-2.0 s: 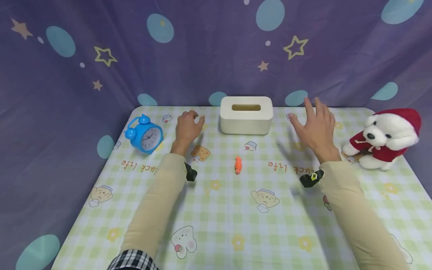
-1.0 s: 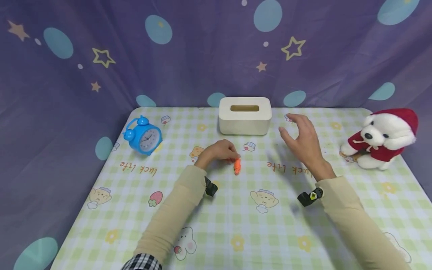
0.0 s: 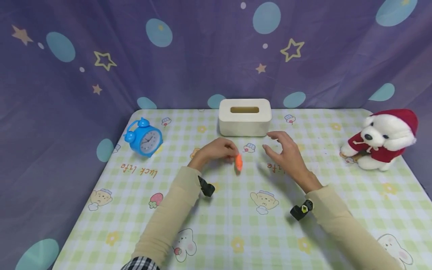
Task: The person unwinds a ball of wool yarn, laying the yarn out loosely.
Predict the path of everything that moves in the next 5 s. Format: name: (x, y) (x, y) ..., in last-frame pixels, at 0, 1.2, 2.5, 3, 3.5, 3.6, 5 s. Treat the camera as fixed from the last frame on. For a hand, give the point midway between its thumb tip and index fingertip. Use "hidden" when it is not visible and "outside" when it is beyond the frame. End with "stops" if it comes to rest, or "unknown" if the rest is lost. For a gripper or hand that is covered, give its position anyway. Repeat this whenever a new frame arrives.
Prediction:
small orange ball of wool yarn: (239, 162) (241, 160) (247, 153) (243, 144) (239, 145) (238, 145) (231, 145)
left hand: (233, 154) (235, 150) (237, 149) (231, 141) (227, 142) (225, 142) (219, 142)
right hand: (261, 140) (239, 159) (249, 149) (254, 145) (265, 139) (268, 139) (306, 132)

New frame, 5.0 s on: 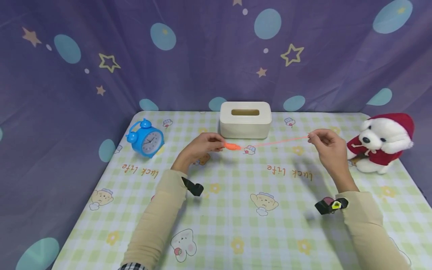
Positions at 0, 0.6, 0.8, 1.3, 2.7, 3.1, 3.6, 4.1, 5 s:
right hand: (305, 134) (325, 139) (331, 142) (344, 149) (327, 169) (313, 160) (267, 150) (243, 153) (238, 155)

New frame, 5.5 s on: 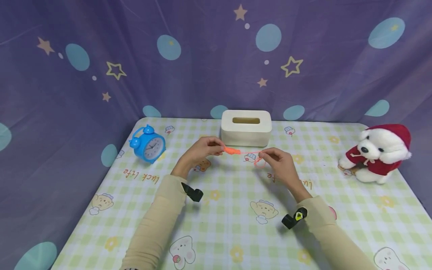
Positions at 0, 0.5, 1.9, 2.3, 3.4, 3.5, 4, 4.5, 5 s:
right hand: (255, 154) (266, 152) (313, 155) (323, 158) (323, 169) (321, 168) (311, 164) (274, 154) (242, 157)

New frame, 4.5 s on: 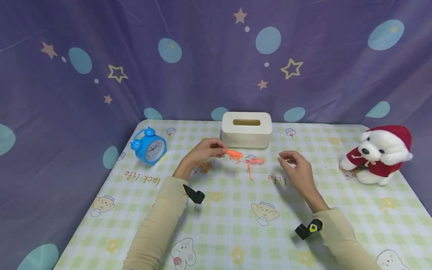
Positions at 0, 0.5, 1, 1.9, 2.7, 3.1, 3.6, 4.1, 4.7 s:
right hand: (275, 156) (243, 159) (233, 161) (278, 146) (313, 149) (327, 152) (332, 156) (313, 165) (302, 165)

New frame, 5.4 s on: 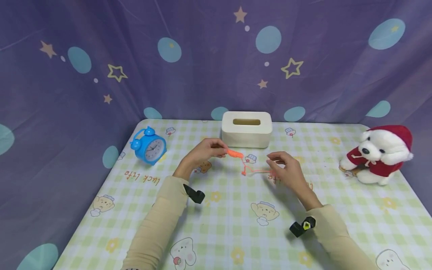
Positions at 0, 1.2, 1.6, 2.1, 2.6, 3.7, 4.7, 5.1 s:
right hand: (263, 158) (255, 153) (269, 152) (288, 150) (304, 152) (327, 156) (311, 165) (305, 162)

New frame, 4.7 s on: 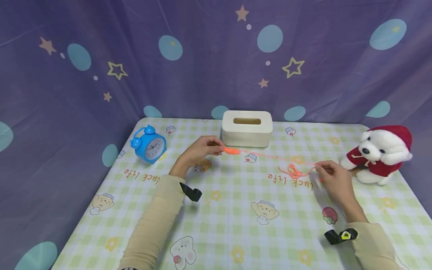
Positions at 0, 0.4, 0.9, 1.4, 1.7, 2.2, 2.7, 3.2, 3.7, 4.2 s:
right hand: (311, 165) (305, 162) (272, 151) (242, 153) (239, 156) (252, 154) (271, 155) (292, 154) (311, 156) (323, 158)

